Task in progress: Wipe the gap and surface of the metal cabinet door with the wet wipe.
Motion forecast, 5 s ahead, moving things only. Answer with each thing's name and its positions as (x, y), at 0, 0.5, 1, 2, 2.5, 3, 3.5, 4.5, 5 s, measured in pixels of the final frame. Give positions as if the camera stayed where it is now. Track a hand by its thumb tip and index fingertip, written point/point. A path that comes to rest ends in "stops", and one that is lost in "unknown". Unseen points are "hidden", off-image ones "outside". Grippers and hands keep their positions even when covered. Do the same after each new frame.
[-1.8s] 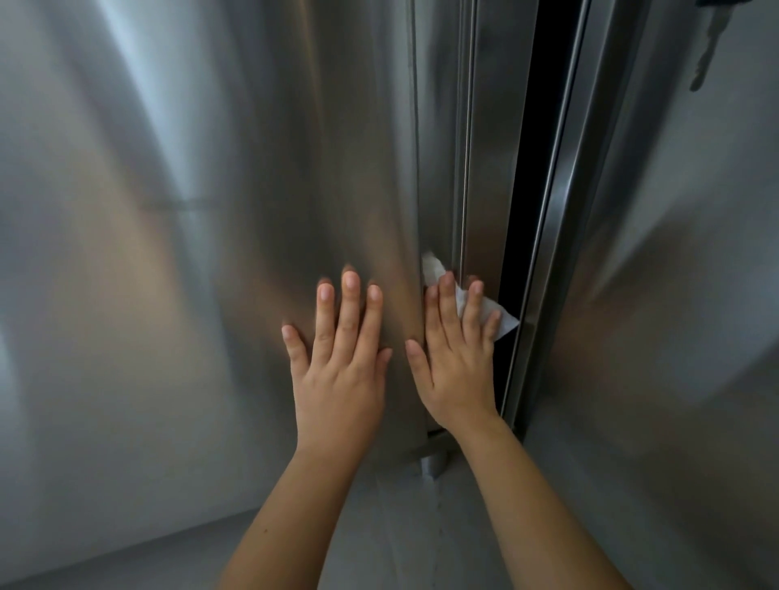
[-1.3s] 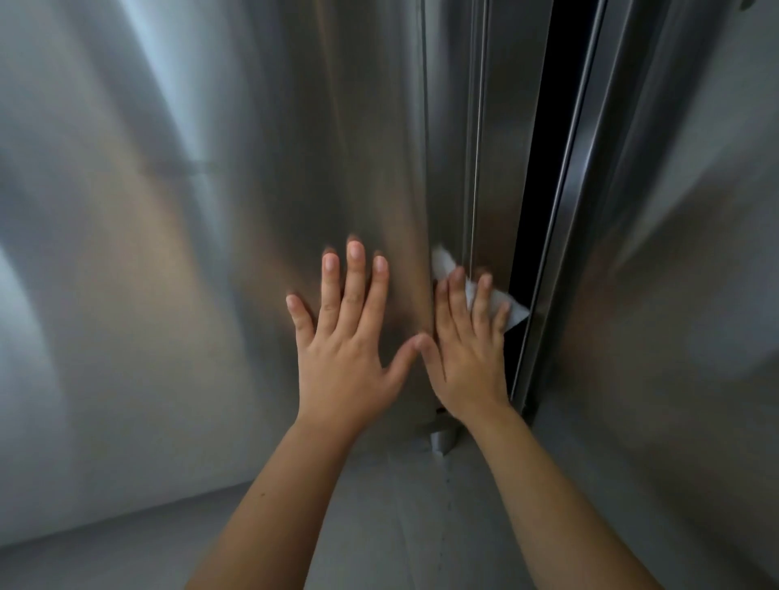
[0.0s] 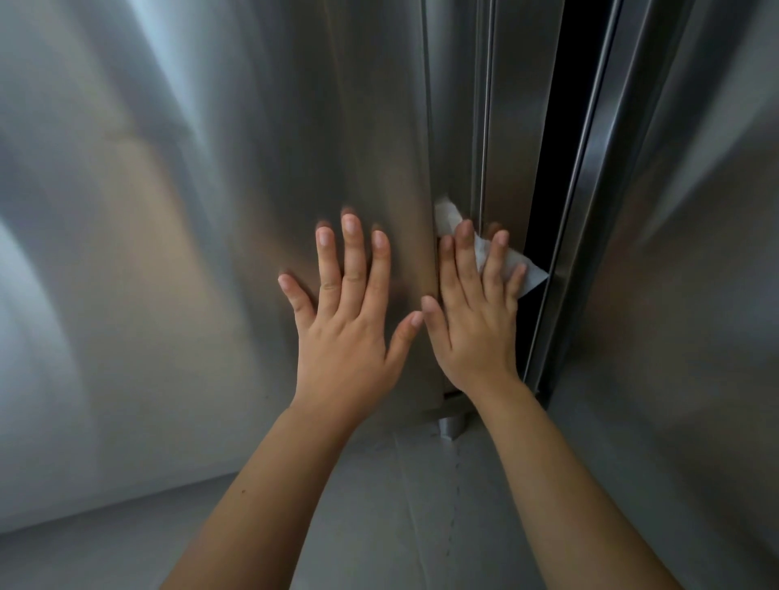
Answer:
white wet wipe: (487, 255) (484, 299) (482, 333) (476, 381) (477, 358) (485, 255) (493, 157) outside hidden
left hand: (419, 303)/(365, 228) (420, 305)/(364, 229) (422, 306)/(365, 228) (419, 299)/(361, 225) (412, 301)/(360, 225) (410, 298)/(366, 225) (392, 226)/(367, 145) unknown
right hand: (431, 288)/(455, 230) (435, 327)/(461, 277) (438, 359)/(459, 313) (436, 401)/(452, 358) (429, 386)/(452, 337) (419, 295)/(453, 229) (412, 211)/(459, 131) outside unknown

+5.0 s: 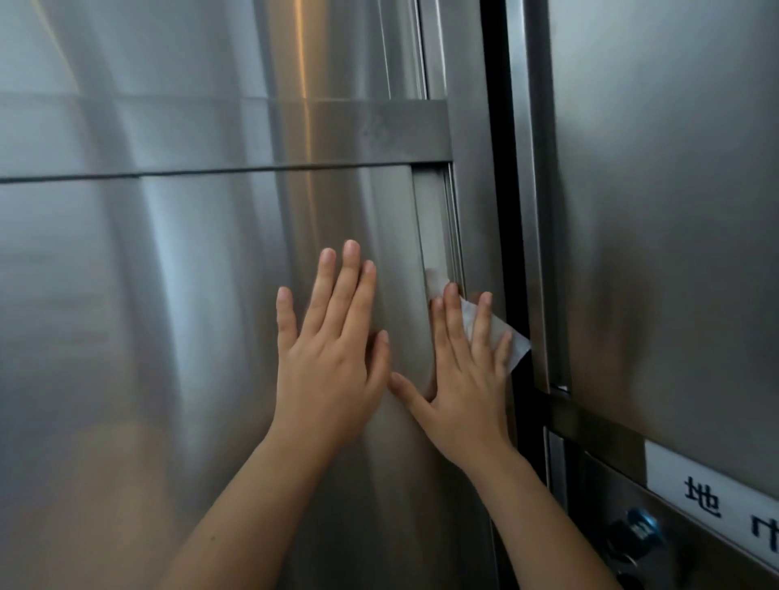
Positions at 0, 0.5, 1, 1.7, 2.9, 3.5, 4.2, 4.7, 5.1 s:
white wet wipe: (475, 322) (477, 236) (477, 235) (444, 226) (420, 243) (415, 218) (403, 179) (403, 185) (400, 217)
left hand: (379, 326)/(361, 259) (355, 272)/(340, 205) (356, 274)/(340, 205) (358, 278)/(340, 206) stops
right hand: (389, 366)/(439, 293) (379, 274)/(430, 197) (390, 273)/(426, 206) (397, 268)/(410, 201) (398, 284)/(409, 227) (382, 274)/(398, 202) (368, 240)/(386, 161) (386, 248)/(411, 180) (374, 275)/(394, 203)

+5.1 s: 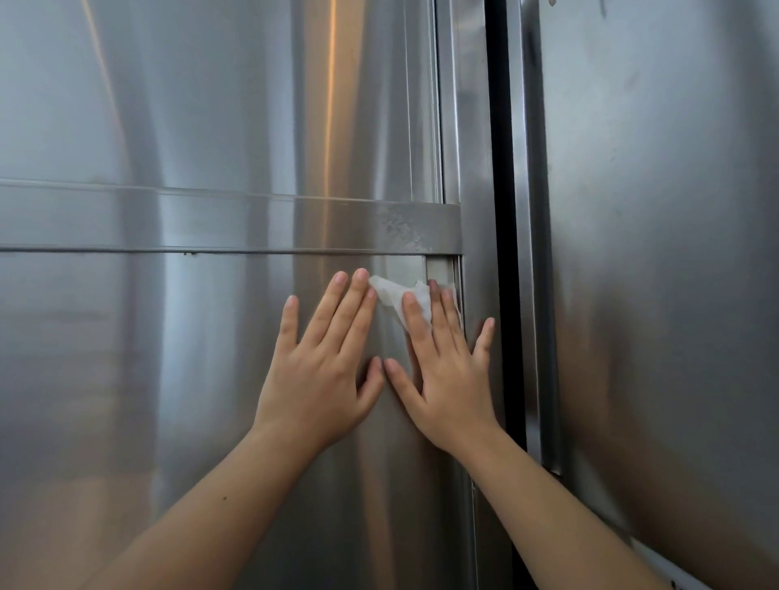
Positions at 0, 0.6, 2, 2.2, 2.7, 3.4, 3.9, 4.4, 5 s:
white wet wipe: (414, 300) (415, 305) (425, 499) (425, 503) (428, 575) outside outside outside outside
left hand: (373, 353)/(362, 286) (372, 353)/(360, 287) (368, 545)/(358, 482) (369, 580)/(358, 519) outside/(366, 587) outside outside outside outside
right hand: (386, 350)/(409, 287) (389, 354)/(413, 292) (403, 540)/(422, 477) (404, 546)/(421, 482) outside/(427, 555) outside outside outside outside

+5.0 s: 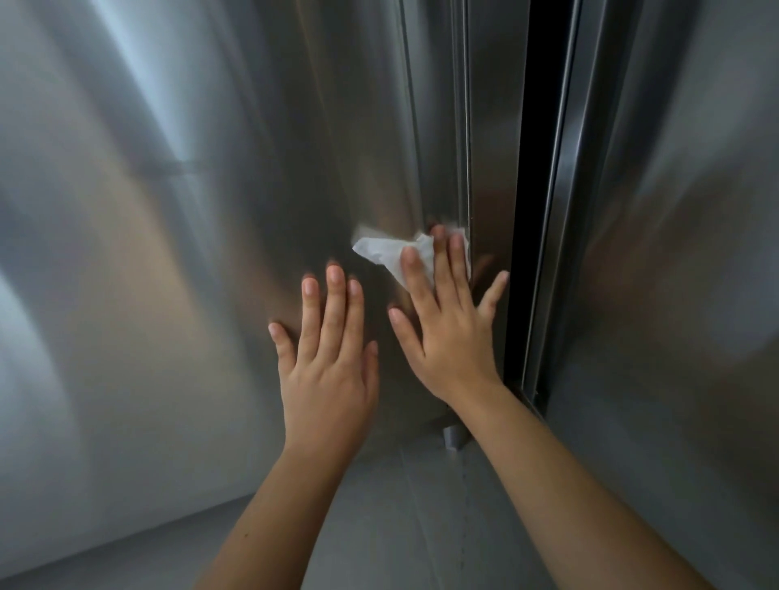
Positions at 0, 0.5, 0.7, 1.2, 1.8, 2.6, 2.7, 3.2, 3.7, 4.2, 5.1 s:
white wet wipe: (414, 257) (418, 290) (410, 232) (425, 322) (433, 391) (427, 349) (432, 365) (416, 271) (424, 340) (403, 183) (413, 217)
left hand: (366, 336)/(342, 278) (378, 340)/(343, 278) (377, 341)/(344, 279) (380, 339)/(343, 278) (380, 339)/(341, 279) (379, 344)/(343, 280) (380, 345)/(345, 280) (380, 334)/(344, 280) (377, 338)/(343, 278) (365, 287)/(337, 219) (366, 290)/(349, 224)
right hand: (394, 299)/(415, 238) (399, 331)/(416, 270) (391, 277)/(410, 211) (409, 356)/(422, 307) (425, 419)/(432, 368) (410, 385)/(425, 331) (414, 397)/(429, 342) (388, 314)/(413, 251) (412, 372)/(420, 317) (371, 247)/(395, 166) (393, 279)/(412, 205)

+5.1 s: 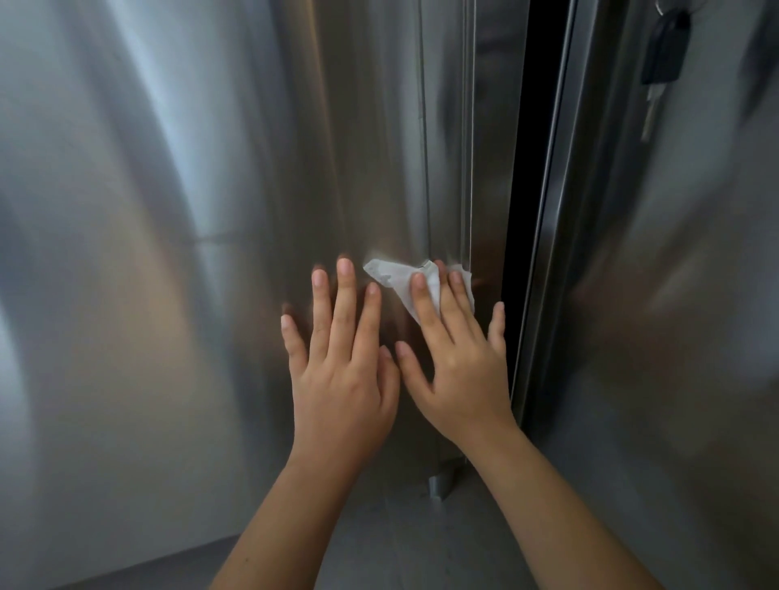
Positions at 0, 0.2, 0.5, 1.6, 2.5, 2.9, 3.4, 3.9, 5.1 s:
white wet wipe: (420, 282) (423, 287) (430, 291) (380, 253) hidden hidden hidden hidden hidden
left hand: (376, 342)/(365, 283) (380, 339)/(374, 287) (388, 336)/(386, 291) (260, 276)/(274, 250) unknown
right hand: (400, 333)/(419, 271) (411, 331)/(424, 273) (423, 325)/(429, 281) (372, 244)/(389, 252) unknown

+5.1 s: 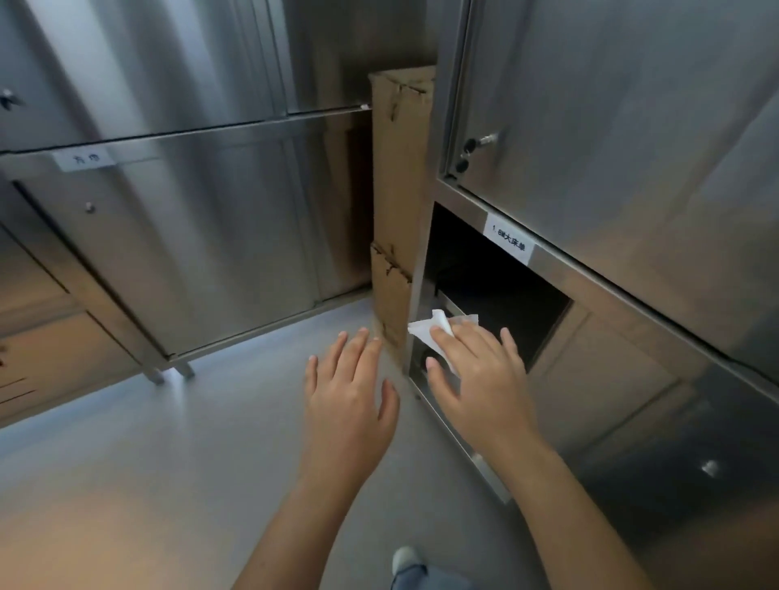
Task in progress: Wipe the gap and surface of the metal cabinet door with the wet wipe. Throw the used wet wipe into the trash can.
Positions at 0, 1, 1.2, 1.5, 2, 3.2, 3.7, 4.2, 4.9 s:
white wet wipe: (439, 331) (158, 263) (34, 266) outside outside outside outside outside outside
left hand: (382, 390)/(373, 348) (136, 320)/(108, 293) (11, 326)/outside outside outside outside outside outside outside
right hand: (433, 361)/(438, 334) (167, 287)/(158, 271) (48, 286)/(37, 273) outside outside outside outside outside outside

